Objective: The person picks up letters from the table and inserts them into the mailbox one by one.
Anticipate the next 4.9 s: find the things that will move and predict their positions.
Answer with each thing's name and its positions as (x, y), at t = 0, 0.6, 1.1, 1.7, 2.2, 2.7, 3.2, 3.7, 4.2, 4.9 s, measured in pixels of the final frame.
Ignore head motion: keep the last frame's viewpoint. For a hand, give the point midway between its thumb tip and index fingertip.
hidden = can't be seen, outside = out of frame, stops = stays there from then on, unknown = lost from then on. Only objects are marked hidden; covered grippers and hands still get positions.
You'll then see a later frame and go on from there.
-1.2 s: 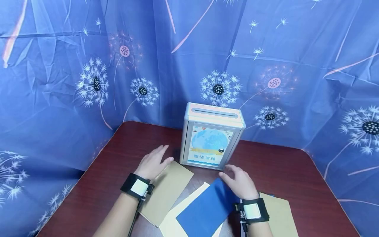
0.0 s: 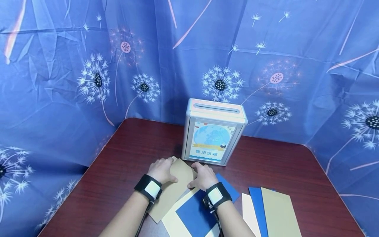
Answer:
brown paper envelope: (171, 189) (174, 179) (194, 168) (215, 161) (222, 162) (226, 155) (224, 164) (231, 102) (238, 74) (230, 75)
left hand: (177, 172) (179, 164) (185, 166) (195, 166) (201, 162) (200, 158) (198, 157) (202, 113) (211, 84) (209, 83)
right hand: (192, 176) (198, 174) (222, 168) (233, 173) (235, 167) (235, 163) (237, 160) (245, 120) (252, 85) (245, 83)

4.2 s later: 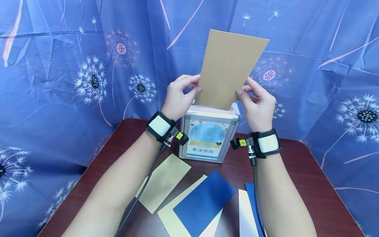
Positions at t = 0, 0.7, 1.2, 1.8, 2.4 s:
brown paper envelope: (227, 72) (221, 73) (218, 80) (216, 96) hidden
left hand: (203, 82) (202, 82) (202, 89) (203, 98) (206, 97)
right hand: (242, 82) (236, 80) (234, 87) (229, 99) (228, 99)

